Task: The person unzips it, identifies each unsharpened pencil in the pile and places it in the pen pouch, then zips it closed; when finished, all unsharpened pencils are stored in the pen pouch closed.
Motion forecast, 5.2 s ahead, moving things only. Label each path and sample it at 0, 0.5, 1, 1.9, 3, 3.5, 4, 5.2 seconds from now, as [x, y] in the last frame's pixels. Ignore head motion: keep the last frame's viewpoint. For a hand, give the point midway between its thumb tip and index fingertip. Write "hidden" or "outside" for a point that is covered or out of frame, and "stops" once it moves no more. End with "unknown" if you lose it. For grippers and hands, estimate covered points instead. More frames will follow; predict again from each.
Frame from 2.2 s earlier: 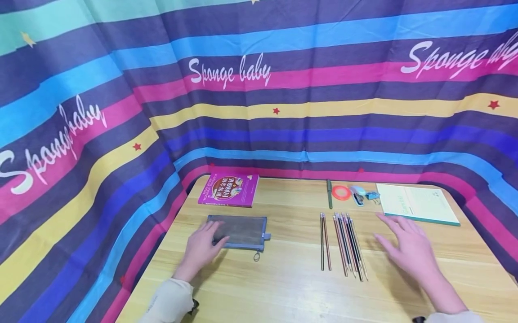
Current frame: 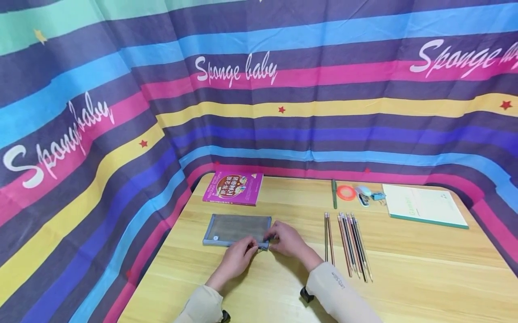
gray mesh zipper pen pouch: [237, 231] [239, 230] [242, 229] [246, 229] [252, 231] [257, 230] [261, 229] [271, 228]
left hand: [255, 251] [256, 249] [259, 248] [260, 251] [254, 250] [251, 249] [244, 246] [228, 246]
right hand: [265, 247] [267, 249] [269, 247] [274, 246] [281, 245] [288, 244] [292, 243] [305, 241]

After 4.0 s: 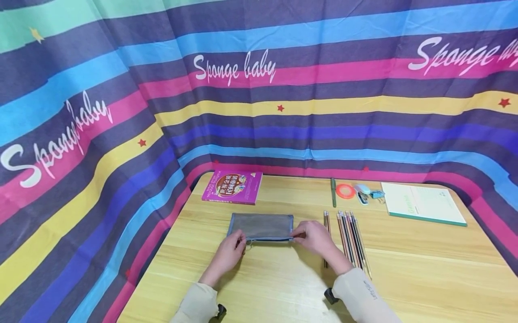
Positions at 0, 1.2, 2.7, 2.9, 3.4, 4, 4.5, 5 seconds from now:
gray mesh zipper pen pouch: [261, 228] [271, 227] [274, 226] [274, 227] stops
left hand: [244, 245] [227, 245] [229, 246] [232, 245] [256, 244] [263, 242] stops
right hand: [292, 241] [305, 239] stops

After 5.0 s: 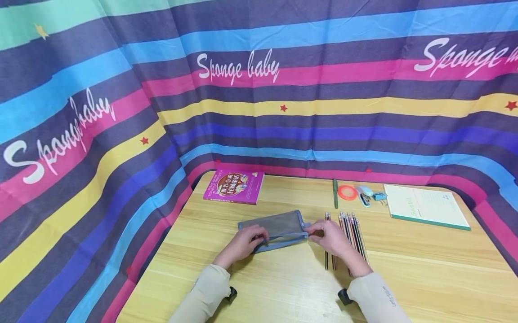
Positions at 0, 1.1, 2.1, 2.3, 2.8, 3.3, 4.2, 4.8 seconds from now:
gray mesh zipper pen pouch: [274, 231] [270, 234] [264, 238] stops
left hand: [265, 243] [268, 243] [273, 243] stops
right hand: [308, 238] [366, 226] [366, 237] stops

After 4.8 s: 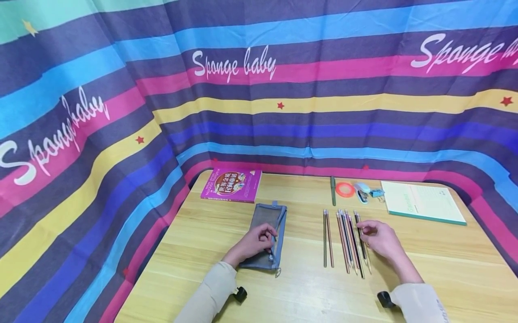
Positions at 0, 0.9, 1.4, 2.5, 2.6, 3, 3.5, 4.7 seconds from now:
black and yellow striped unsharpened pencil: [356, 245] [357, 246] [358, 247] [359, 248] [359, 247] [359, 244] [354, 238] [316, 230]
right hand: [361, 235] [356, 235] [356, 236] [358, 237] [359, 236] [359, 233] [356, 226] [323, 219]

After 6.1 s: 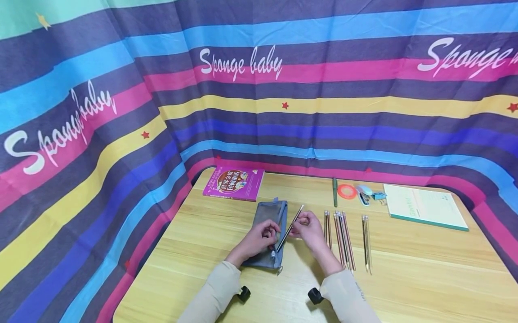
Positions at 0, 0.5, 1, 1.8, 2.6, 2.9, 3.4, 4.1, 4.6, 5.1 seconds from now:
right hand: [294, 224] [289, 225] [285, 225] [283, 225] [287, 225] [301, 222] [350, 224] [350, 233] stops

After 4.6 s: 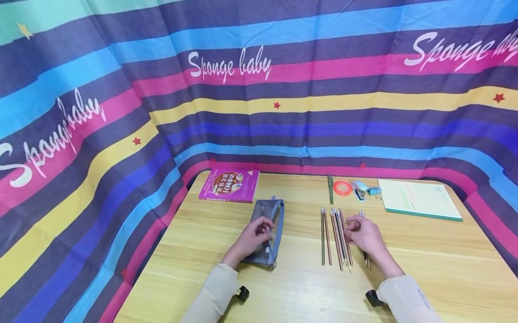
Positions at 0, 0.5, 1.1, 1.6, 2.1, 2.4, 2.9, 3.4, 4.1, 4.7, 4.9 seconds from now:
red striped unsharpened pencil: [346, 237] [347, 235] [347, 237] [345, 228] [335, 221] [321, 222] [299, 225] [288, 228] [283, 227] stops
right hand: [347, 231] [346, 230] [346, 229] [346, 220] [337, 215] [324, 217] [302, 220] [290, 223] [281, 227] stops

